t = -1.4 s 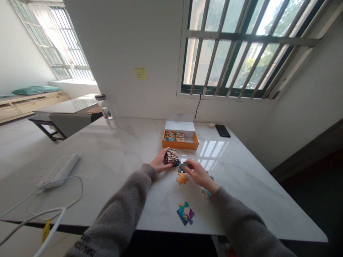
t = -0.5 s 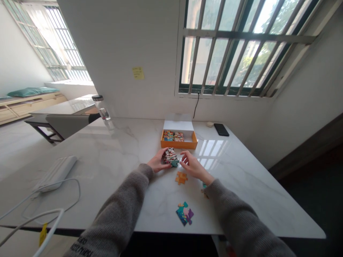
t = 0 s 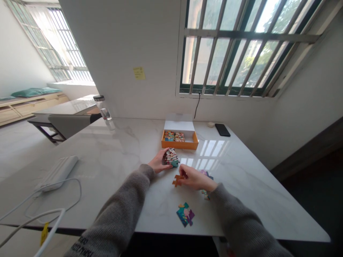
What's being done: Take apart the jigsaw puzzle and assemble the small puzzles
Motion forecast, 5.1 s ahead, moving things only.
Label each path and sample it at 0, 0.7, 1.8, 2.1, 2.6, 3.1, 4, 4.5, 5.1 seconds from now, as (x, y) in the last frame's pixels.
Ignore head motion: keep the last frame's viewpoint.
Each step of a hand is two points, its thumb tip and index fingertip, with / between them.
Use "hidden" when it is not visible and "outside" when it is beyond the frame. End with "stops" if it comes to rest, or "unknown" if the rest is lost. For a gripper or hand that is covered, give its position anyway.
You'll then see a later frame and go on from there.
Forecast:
orange puzzle piece: (178, 180) (176, 166) hidden hidden hidden hidden hidden hidden hidden
dark multicolored puzzle piece: (210, 178) (210, 178) (201, 180) (188, 168) (180, 171) hidden hidden hidden hidden
green and yellow puzzle piece: (206, 194) (206, 194) (206, 194) (206, 194) (206, 194) (186, 183) (180, 172) hidden hidden
purple and pink puzzle piece: (204, 173) (204, 173) (204, 173) (204, 173) (204, 173) (204, 173) (205, 178) (205, 175) (182, 173)
left hand: (172, 167)/(170, 148) (171, 169)/(170, 148) (175, 174)/(175, 151) (176, 172)/(174, 152) (176, 175)/(174, 150) (175, 171)/(173, 150) (175, 173)/(174, 151) stops
right hand: (177, 183)/(181, 177) (177, 170)/(175, 171) (202, 174)/(204, 177) (191, 164)/(193, 166) (184, 170)/(184, 171) (186, 187)/(187, 177) (202, 171)/(200, 166) (203, 180)/(200, 173) (183, 171)/(186, 172)

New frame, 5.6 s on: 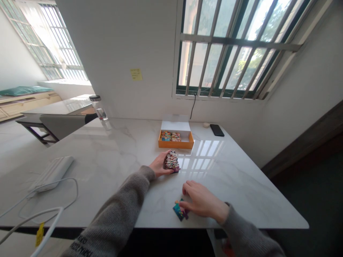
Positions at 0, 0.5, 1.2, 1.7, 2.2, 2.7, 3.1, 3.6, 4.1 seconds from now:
teal and purple puzzle piece: (181, 209) (174, 209) (177, 176) (179, 168) hidden hidden hidden hidden hidden
right hand: (181, 204)/(185, 197) (176, 217)/(175, 203) (180, 180)/(175, 177) (178, 171)/(177, 163) (180, 152)/(177, 149) (175, 156)/(172, 152) (174, 159)/(171, 153) (175, 177)/(173, 153) (175, 177)/(171, 155)

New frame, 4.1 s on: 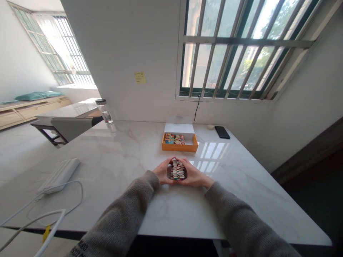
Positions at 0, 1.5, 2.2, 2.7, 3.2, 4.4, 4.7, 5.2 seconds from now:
stack of puzzle pieces: (177, 170) (190, 139) (186, 156) stops
orange puzzle box: (180, 142) (180, 141) (174, 157) stops
left hand: (176, 183)/(177, 157) (173, 145)/(173, 145) (165, 163)/(166, 165) (176, 159)/(180, 155) (184, 160)/(185, 148) (171, 158)/(175, 152) (151, 146)/(151, 143) (148, 143)/(155, 143)
right hand: (179, 182)/(175, 159) (191, 143)/(186, 129) (188, 163)/(179, 148) (190, 163)/(181, 151) (189, 157)/(184, 151) (186, 167)/(180, 159) (195, 149)/(194, 141) (199, 138)/(191, 140)

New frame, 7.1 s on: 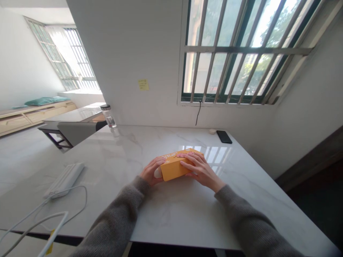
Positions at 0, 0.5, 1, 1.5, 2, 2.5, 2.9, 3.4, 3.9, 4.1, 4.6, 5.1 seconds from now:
orange puzzle box: (180, 165) (178, 160) (179, 160) (181, 164) (182, 162) (182, 151) stops
left hand: (165, 178)/(167, 163) (163, 173)/(161, 158) (163, 173)/(161, 158) (163, 179)/(162, 158) (163, 169)/(160, 154) (165, 159)/(167, 152) (164, 157)/(166, 151) (161, 168)/(164, 165) (163, 177)/(167, 173) (162, 179)/(164, 171) (167, 183)/(171, 178) (174, 190)/(176, 180)
right hand: (187, 174)/(181, 163) (184, 166)/(177, 157) (184, 171)/(175, 160) (195, 167)/(199, 153) (197, 171)/(200, 157) (196, 159)/(196, 149) (197, 159)/(195, 149) (204, 167)/(201, 157) (196, 182)/(190, 176) (195, 180)/(190, 175) (191, 180)/(189, 171) (185, 186)/(181, 175)

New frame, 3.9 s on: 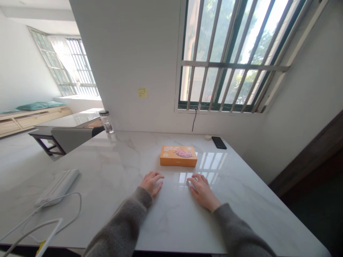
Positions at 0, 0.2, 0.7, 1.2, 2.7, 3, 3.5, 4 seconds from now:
orange puzzle box: (178, 156) (178, 156) (178, 156) (178, 156) (180, 162) stops
left hand: (161, 182)/(164, 179) (159, 185)/(162, 176) (165, 189)/(168, 184) (171, 196)/(173, 185) (162, 172)/(161, 159) (163, 173)/(164, 162) stops
right hand: (193, 187)/(187, 181) (192, 185)/(187, 180) (188, 185)/(185, 176) (182, 191)/(178, 180) (198, 165)/(199, 160) (198, 164)/(199, 161) (200, 161)/(200, 163) (199, 162)/(201, 165)

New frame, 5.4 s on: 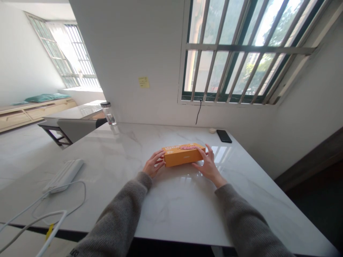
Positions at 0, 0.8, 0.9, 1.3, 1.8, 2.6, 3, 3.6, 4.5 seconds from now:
orange puzzle box: (184, 155) (182, 159) (182, 160) (186, 161) (186, 158) (183, 159) (176, 161) (177, 166) (181, 157)
left hand: (164, 162)/(166, 153) (165, 170)/(172, 160) (165, 171)/(171, 161) (164, 169)/(169, 164) (165, 150)/(166, 149) (165, 147)/(163, 147) (159, 154)/(159, 151) (167, 165)/(161, 156) (172, 166)/(171, 157)
right hand: (194, 163)/(197, 148) (200, 167)/(195, 154) (200, 169)/(195, 155) (206, 170)/(208, 155) (206, 163)/(203, 157) (206, 166)/(202, 158) (201, 160)/(199, 159) (198, 161)/(198, 166) (191, 160)/(186, 165)

